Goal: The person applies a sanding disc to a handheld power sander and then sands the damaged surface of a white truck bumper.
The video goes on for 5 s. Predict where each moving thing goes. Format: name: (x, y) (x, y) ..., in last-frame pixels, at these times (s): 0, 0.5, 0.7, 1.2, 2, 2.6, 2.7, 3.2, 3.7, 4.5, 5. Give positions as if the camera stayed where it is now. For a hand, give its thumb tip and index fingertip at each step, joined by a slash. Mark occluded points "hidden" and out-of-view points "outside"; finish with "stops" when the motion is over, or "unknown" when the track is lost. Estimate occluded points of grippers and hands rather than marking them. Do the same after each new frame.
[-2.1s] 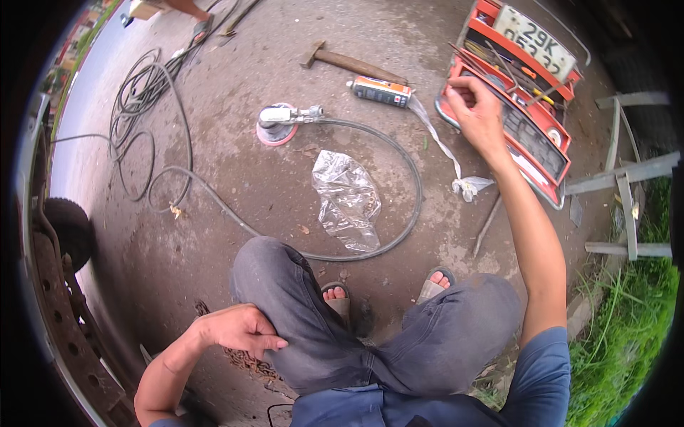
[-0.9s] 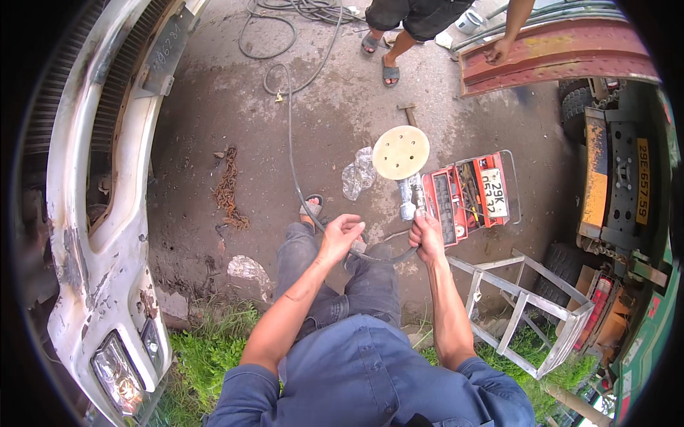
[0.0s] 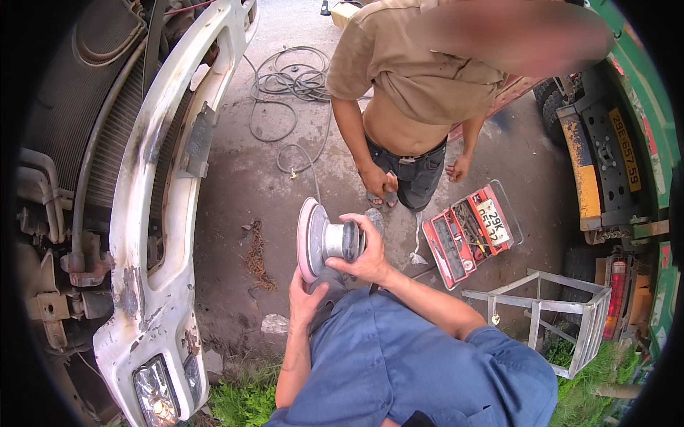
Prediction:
pneumatic orbital sander with pink pad: (331, 240) (247, 129) (269, 96) (355, 40) (425, 39) (438, 55) (441, 64) (450, 90) (475, 105) (465, 113) (464, 111)
long grey air hose: (373, 288) (309, 107) (312, 93) (348, 36) (360, 41) (373, 53) (373, 57) (432, 108) (431, 121) (432, 134) (431, 131)
worn whitish sanding disc: (300, 239) (216, 115) (243, 79) (338, 24) (414, 29) (430, 46) (432, 55) (441, 88) (421, 95) (401, 81) (401, 81)
left hand: (327, 282)/(310, 258) (196, 166)/(196, 157) (229, 116)/(230, 111) (325, 38)/(328, 38) (406, 33)/(407, 35) (424, 53)/(424, 56) (426, 60)/(425, 63) (441, 87)/(439, 91) (411, 90)/(413, 93) (415, 98)/(416, 96) (403, 102)/(406, 101)
right hand: (327, 265)/(342, 217) (250, 148)/(256, 107) (271, 113)/(281, 77) (351, 48)/(371, 29) (421, 42)/(437, 41) (437, 56)/(448, 60) (440, 65)/(451, 67) (449, 93)/(458, 92) (482, 109)/(485, 110) (469, 116)/(478, 121) (469, 114)/(477, 118)

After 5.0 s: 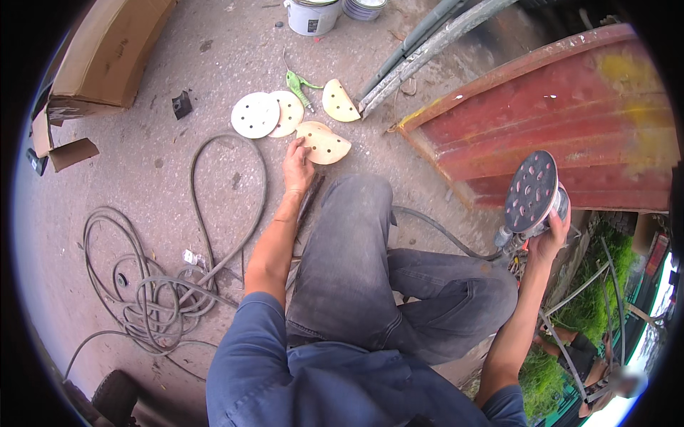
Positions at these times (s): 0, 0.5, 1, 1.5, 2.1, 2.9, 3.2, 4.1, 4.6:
pneumatic orbital sander with pink pad: (535, 196) (532, 197) (550, 174) (544, 193) (494, 214) (482, 211) (481, 203) (335, 419) hidden
long grey air hose: (440, 230) (443, 231) (458, 235) (463, 289) (467, 279) (454, 275) (452, 268) outside hidden
round tan sanding disc: (314, 135) (314, 152) (354, 111) (526, 153) (516, 139) (514, 146) (509, 143) outside hidden
folded tan sanding disc: (330, 148) (319, 149) (308, 150) (298, 151) stops
left hand: (306, 157)/(308, 149) (309, 149)/(287, 149) (347, 109)/(346, 80) (556, 160)/(553, 110) (564, 163)/(563, 105) (539, 129)/(522, 96) (551, 107)/(528, 46) (301, 402)/(306, 359) unknown
right hand: (553, 211)/(556, 184) (544, 209)/(553, 180) (578, 191)/(571, 159) (564, 180)/(551, 151) (562, 173)/(549, 142) (552, 173)/(540, 142) (542, 165)/(533, 136) outside/(389, 415) unknown

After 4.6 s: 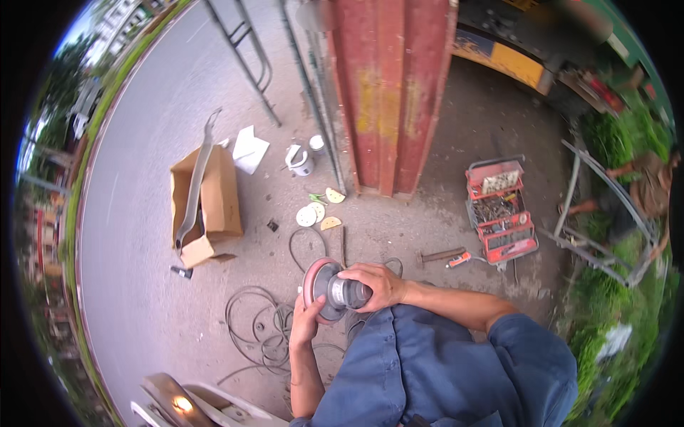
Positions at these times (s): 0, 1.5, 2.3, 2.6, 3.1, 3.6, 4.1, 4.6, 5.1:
pneumatic orbital sander with pink pad: (336, 290) outside outside outside outside outside outside outside outside
long grey air hose: (393, 262) outside outside outside outside outside outside outside outside
round tan sanding disc: (306, 288) outside outside outside outside outside outside outside outside
left hand: (325, 296)/(325, 277) (522, 415)/(519, 411) outside/(540, 422) outside outside outside/(552, 424) (547, 421)/(550, 417) stops
right hand: (355, 307)/(342, 272) outside outside outside outside outside outside outside outside

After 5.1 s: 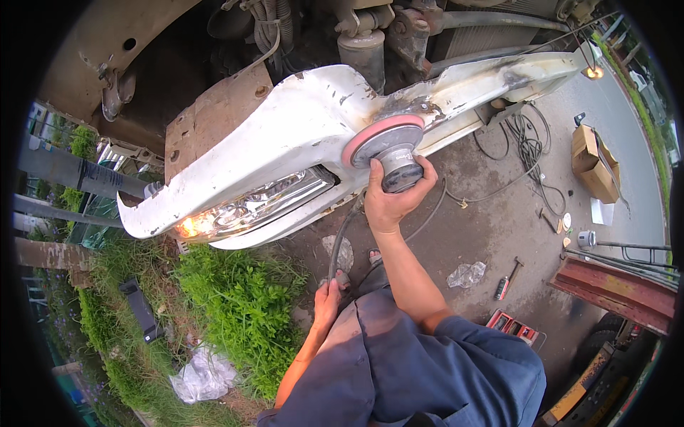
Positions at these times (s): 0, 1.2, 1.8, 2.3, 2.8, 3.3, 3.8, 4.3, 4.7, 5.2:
pneumatic orbital sander with pink pad: (391, 155) (395, 158) (398, 154) (396, 153) (377, 144) (394, 151) (387, 146) (341, 122) (318, 140) (339, 102)
long grey air hose: (336, 251) (324, 251) (323, 247) (321, 247) (319, 252) (316, 254) (318, 263) (335, 268) (410, 303) (453, 277)
round tan sanding disc: (374, 126) (394, 121) (397, 118) (394, 116) (365, 106) (382, 114) (368, 103) (300, 97) (291, 170) (322, 128)
left hand: (334, 279)/(343, 288) (315, 275)/(322, 286) (315, 275)/(320, 285) (314, 273)/(319, 283) (318, 276)/(321, 284) (317, 276)/(322, 285) (324, 280)/(326, 288) (338, 290)/(339, 293) (365, 325)/(367, 312) (416, 319)/(433, 296)
right hand: (376, 163)/(421, 159) (380, 158)/(425, 165) (379, 154)/(425, 161) (379, 154)/(425, 161) (364, 147)/(417, 147) (371, 154)/(422, 158) (364, 144)/(422, 143) (335, 136)/(387, 107) (317, 151)/(341, 93) (334, 104)/(339, 65)

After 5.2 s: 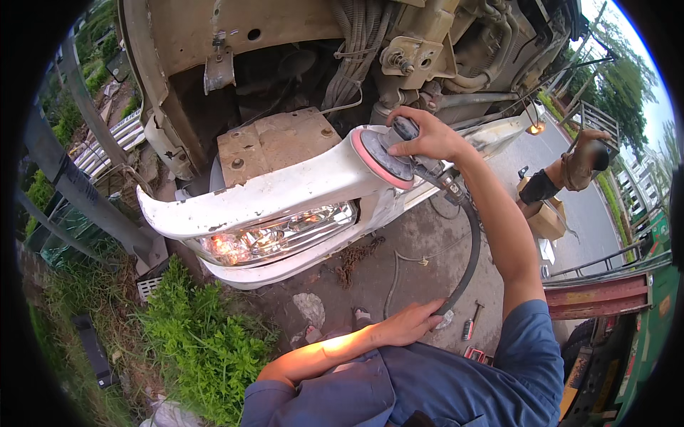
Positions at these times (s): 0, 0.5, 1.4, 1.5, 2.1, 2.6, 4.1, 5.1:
pneumatic orbital sander with pink pad: (389, 152) (312, 180) (223, 209) (199, 209) (220, 198) (211, 202) (171, 199) (156, 195)
long grey air hose: (471, 267) (470, 244) (413, 223) (383, 223) (397, 226) (385, 245) (301, 270) (234, 320)
round tan sanding disc: (373, 169) (310, 218) (235, 246) (214, 247) (227, 230) (217, 238) (180, 229) (165, 224)
left hand: (440, 318)/(447, 300) (451, 301)/(458, 279) (424, 282)/(425, 254) (409, 280)/(407, 252) (409, 292)/(408, 264) (408, 300)/(409, 277) (344, 341)/(353, 321) (296, 378)/(311, 367)
right hand: (390, 152)/(389, 126) (312, 186)/(291, 147) (230, 212)/(206, 179) (199, 219)/(177, 185) (220, 209)/(202, 167) (214, 205)/(191, 167) (165, 205)/(156, 163) (152, 199)/(148, 163)

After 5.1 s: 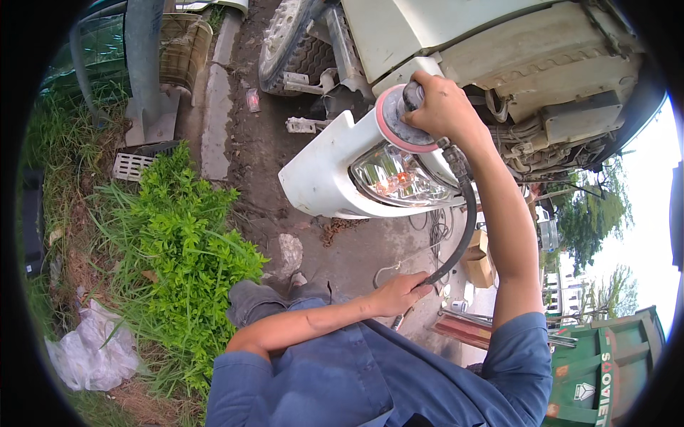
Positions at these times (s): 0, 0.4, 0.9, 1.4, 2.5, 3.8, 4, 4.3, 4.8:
pneumatic orbital sander with pink pad: (409, 114) (437, 148) (503, 205) (454, 211) (456, 180) (382, 164) (386, 164) (399, 167) (415, 174)
long grey air hose: (466, 237) (486, 247) (440, 261) (390, 243) (427, 245) (372, 242) (370, 243) (372, 255) (383, 259)
round tan sanding disc: (392, 137) (417, 166) (492, 186) (462, 199) (462, 150) (402, 131) (407, 132) (422, 136) (437, 146)
left hand: (427, 292)/(428, 287) (444, 286)/(441, 281) (425, 277)/(417, 273) (390, 248)/(385, 228) (416, 224)/(404, 216) (327, 202)/(291, 182) (332, 208)/(297, 184) (350, 212)/(317, 189) (377, 220)/(355, 202)
right hand: (411, 117)/(417, 87) (441, 154)/(446, 120) (494, 206)/(514, 205) (468, 218)/(467, 214) (464, 190)/(490, 192) (412, 198)/(424, 194) (419, 200)/(420, 192) (431, 203)/(429, 195) (445, 207)/(439, 197)

